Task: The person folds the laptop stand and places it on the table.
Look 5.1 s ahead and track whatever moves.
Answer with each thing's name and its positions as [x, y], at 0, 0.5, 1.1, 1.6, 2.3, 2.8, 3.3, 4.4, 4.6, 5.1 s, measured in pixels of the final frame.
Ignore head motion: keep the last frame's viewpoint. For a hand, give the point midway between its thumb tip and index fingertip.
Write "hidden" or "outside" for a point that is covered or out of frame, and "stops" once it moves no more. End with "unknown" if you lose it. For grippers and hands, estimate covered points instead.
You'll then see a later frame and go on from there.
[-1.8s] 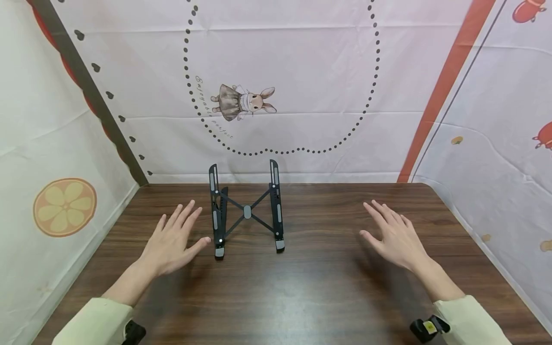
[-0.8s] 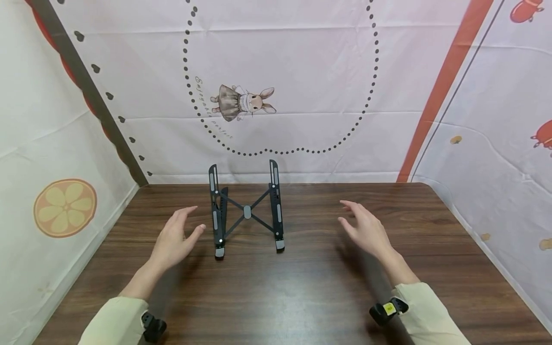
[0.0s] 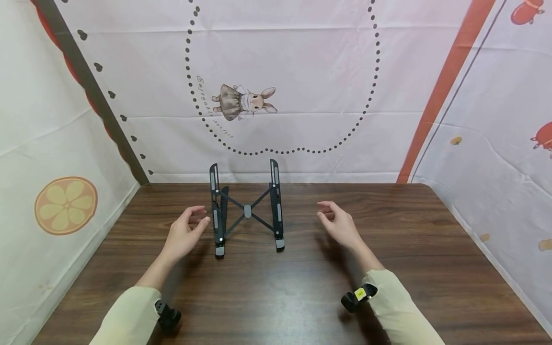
black folding laptop stand: [248, 211] [248, 211] [248, 211] [248, 211] [250, 211] [257, 211] [270, 211] [287, 211] stops
left hand: [202, 212] [206, 214] [211, 217] [212, 219] [214, 219] [222, 219] [236, 218] [253, 217] stops
right hand: [315, 209] [296, 211] [281, 213] [276, 213] [278, 216] [286, 217] [298, 219] [317, 220] stops

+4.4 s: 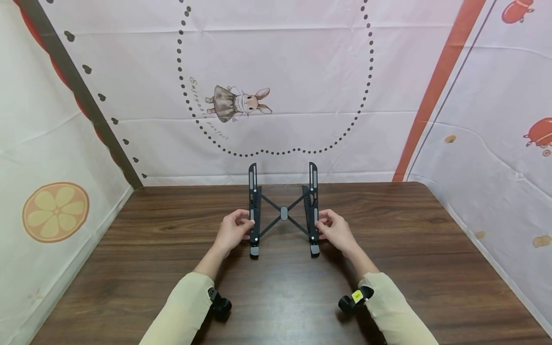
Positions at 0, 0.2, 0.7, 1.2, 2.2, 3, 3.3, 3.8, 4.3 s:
left hand: [249, 219] [249, 219] [248, 221] [248, 221] [250, 221] [255, 220] [258, 221] [262, 222] [264, 221]
right hand: [313, 220] [313, 220] [313, 221] [313, 221] [309, 220] [303, 221] [302, 221] [299, 222] [297, 222]

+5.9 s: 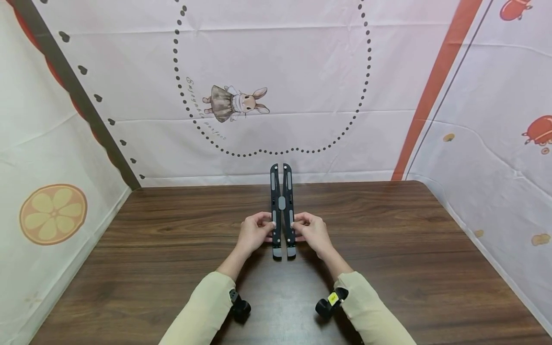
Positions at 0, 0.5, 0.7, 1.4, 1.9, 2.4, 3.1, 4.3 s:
left hand: [271, 221] [273, 222] [273, 222] [273, 222] [273, 222] [274, 221] [273, 224] [277, 246]

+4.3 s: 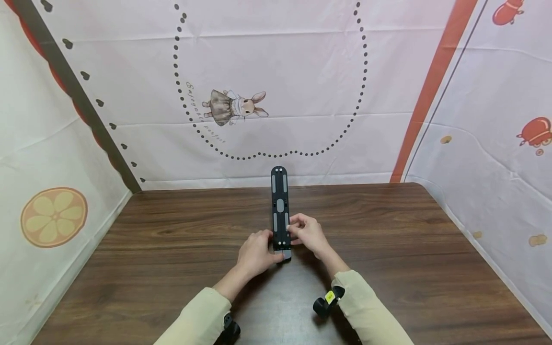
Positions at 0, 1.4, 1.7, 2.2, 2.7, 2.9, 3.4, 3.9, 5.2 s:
left hand: [276, 248] [277, 246] [272, 246] [264, 244] [261, 242] [260, 241] [258, 240] [254, 238] [249, 239]
right hand: [284, 225] [285, 227] [284, 228] [280, 228] [285, 220] [293, 206] [306, 178] [307, 182] [306, 186]

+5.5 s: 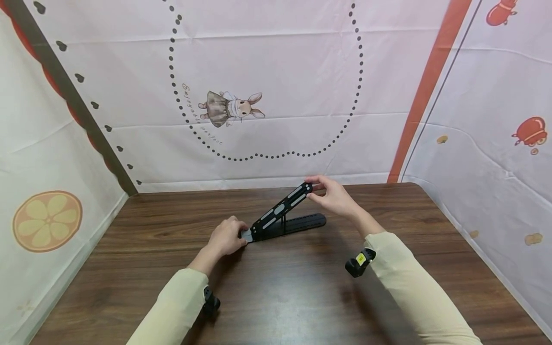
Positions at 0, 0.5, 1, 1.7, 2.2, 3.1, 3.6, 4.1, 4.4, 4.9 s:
left hand: [243, 236] [240, 228] [237, 223] [238, 221] [242, 222] [247, 219] [246, 216] stops
right hand: [303, 188] [301, 192] [300, 193] [299, 192] [299, 191] [299, 193] [295, 194] [294, 192] [296, 197] [302, 224]

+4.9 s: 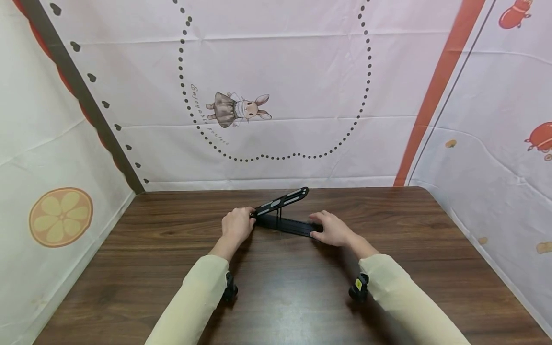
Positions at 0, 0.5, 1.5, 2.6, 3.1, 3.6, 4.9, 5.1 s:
left hand: [251, 215] [251, 215] [253, 213] [258, 209] [260, 208] [261, 209] [269, 208] [272, 207]
right hand: [308, 225] [309, 230] [308, 239] [304, 253] [303, 257] [306, 257] [295, 262] [295, 264]

